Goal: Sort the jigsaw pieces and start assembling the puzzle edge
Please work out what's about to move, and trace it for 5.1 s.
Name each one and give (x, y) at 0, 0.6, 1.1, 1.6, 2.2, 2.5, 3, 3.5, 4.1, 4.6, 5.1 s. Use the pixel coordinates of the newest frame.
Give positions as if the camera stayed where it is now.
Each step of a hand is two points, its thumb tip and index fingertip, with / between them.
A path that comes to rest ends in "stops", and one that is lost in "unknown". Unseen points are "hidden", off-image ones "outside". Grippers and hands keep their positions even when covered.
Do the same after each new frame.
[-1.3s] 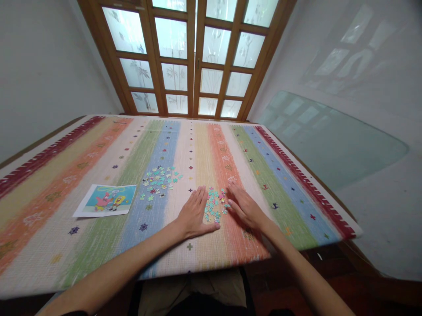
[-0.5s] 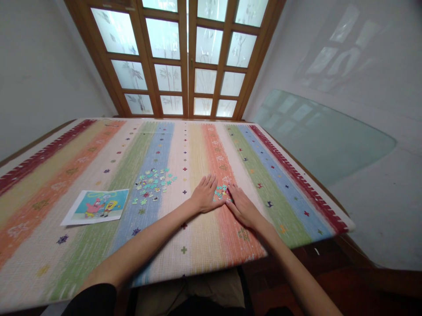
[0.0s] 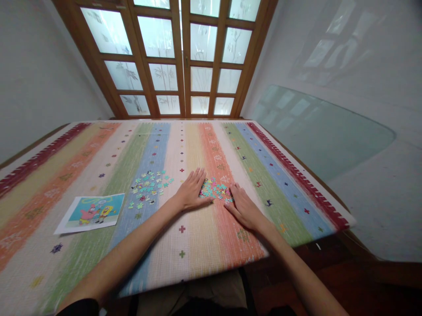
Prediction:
pile of multicolored jigsaw pieces: (216, 190) (212, 186) (212, 182) (208, 180) (210, 177) (212, 176) (213, 175) (214, 174) (214, 179) stops
pile of mostly turquoise jigsaw pieces: (149, 187) (149, 187) (149, 187) (149, 187) (149, 187) (149, 187) (149, 187) (149, 187) (155, 183) (154, 181) (161, 187)
left hand: (214, 200)/(208, 174) (216, 194)/(210, 175) (211, 171)/(211, 165) (173, 179)/(183, 172) (182, 207)/(189, 202) (183, 206)/(189, 205) (168, 209)/(170, 195) (150, 207)/(148, 195) (158, 193)/(146, 180) (158, 183)/(157, 173) (162, 190)/(161, 179)
right hand: (225, 205)/(229, 183) (215, 196)/(218, 179) (210, 186)/(214, 171) (206, 192)/(209, 172) (203, 188)/(199, 178) (205, 185)/(201, 176) (204, 184)/(202, 173) (204, 184)/(202, 174) (178, 188)/(177, 174) (157, 187)/(155, 175) (163, 195)/(159, 182)

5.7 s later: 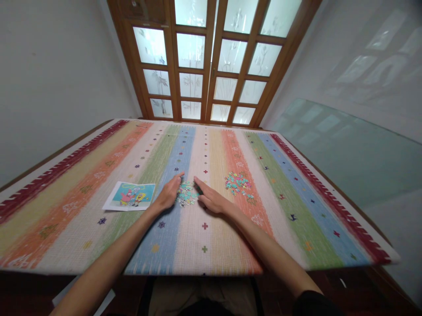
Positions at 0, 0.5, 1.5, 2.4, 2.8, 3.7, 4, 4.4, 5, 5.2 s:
pile of mostly turquoise jigsaw pieces: (187, 193) (188, 191) (181, 186) (185, 182) stops
left hand: (179, 178)/(185, 174) (188, 200)/(183, 184) (174, 187)/(176, 177) (181, 203)/(182, 199) (183, 204)/(183, 203) (192, 204)/(193, 199) (193, 201)/(194, 200) (195, 202)/(197, 201) (195, 208)/(198, 202) (194, 207)/(197, 205)
right hand: (199, 197)/(192, 179) (197, 199)/(194, 182) (197, 192)/(195, 180) (194, 197)/(191, 195) (185, 194)/(188, 194) (201, 202)/(199, 201) (200, 201)/(197, 201) (199, 200)/(197, 202) (202, 202)/(200, 203) (201, 203)/(198, 204)

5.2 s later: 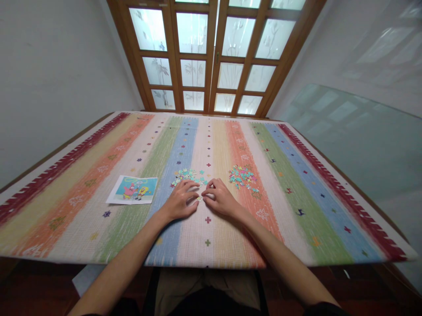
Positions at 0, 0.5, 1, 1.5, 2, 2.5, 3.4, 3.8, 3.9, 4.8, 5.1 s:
pale yellow jigsaw piece: hidden (200, 195) (200, 194) (202, 194) (203, 194) (204, 194) (206, 195) (209, 200) (208, 199) (213, 199) (214, 199)
right hand: (204, 197)/(201, 198) (203, 197)/(201, 199) (205, 195)/(202, 197) (207, 193)/(204, 195) (207, 193)/(204, 194) (208, 193)/(206, 194) (212, 195)/(210, 196) (214, 200)/(211, 202) (213, 199)/(211, 201) (218, 199)/(216, 201) (219, 198)/(217, 201)

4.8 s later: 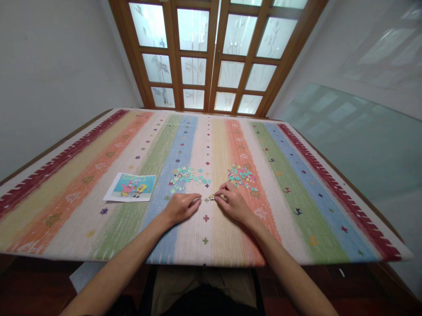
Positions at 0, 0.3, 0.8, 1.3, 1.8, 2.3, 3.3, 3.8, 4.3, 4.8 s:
left hand: (199, 201)/(202, 199) (199, 201)/(202, 198) (199, 202)/(202, 200) (199, 202)/(202, 201) (199, 203)/(201, 203) (199, 203)/(200, 204) (199, 203)/(200, 205) (199, 203)/(200, 205) (198, 203)/(200, 205) (201, 209)/(193, 215)

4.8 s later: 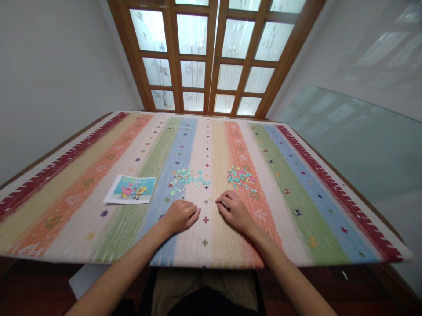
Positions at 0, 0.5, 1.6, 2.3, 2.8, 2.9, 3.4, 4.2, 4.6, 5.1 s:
light blue jigsaw piece: hidden (182, 196) (185, 199) (211, 207) (223, 204) (224, 204) (222, 203) stops
left hand: (200, 210)/(192, 217) (181, 202)/(180, 194) (185, 202)/(185, 199) (211, 205)/(209, 208) (208, 204)/(209, 202) (208, 204)/(209, 200) (207, 205)/(207, 203) (205, 205)/(207, 203) (207, 205)/(207, 203) (191, 193)/(190, 187)
right hand: (219, 203)/(216, 206) (220, 203)/(217, 207) (220, 203)/(217, 207) (213, 208)/(214, 212) (227, 204)/(230, 209) (227, 203)/(229, 207) (226, 205)/(223, 205) (223, 205)/(221, 205) stops

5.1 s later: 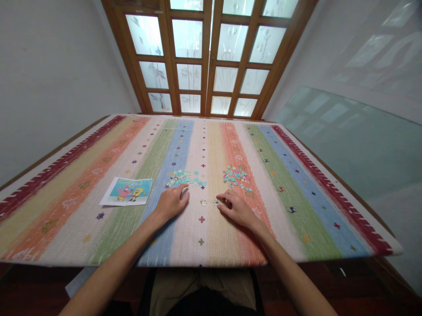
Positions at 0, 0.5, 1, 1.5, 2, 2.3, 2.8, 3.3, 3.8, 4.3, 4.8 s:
pale turquoise jigsaw piece: hidden (178, 193) (188, 198) (188, 199) (189, 199) (190, 198) (194, 201) hidden hidden hidden hidden
left hand: (187, 194)/(187, 188) (179, 194)/(177, 195) (188, 204)/(187, 197) (188, 202)/(188, 199) (188, 201)/(189, 198) (189, 202)/(189, 198) (193, 200)/(193, 203) (208, 199)/(207, 204) (198, 206)/(201, 202) (202, 216)/(208, 207) (201, 214)/(207, 208)
right hand: (220, 205)/(217, 202) (220, 205)/(216, 202) (220, 205)/(216, 202) (220, 205)/(216, 202) (220, 203)/(216, 203) (220, 204)/(217, 203) (211, 202)/(207, 201) (211, 206)/(208, 202) (211, 205)/(211, 204) (210, 205)/(210, 204) (209, 204)/(208, 203)

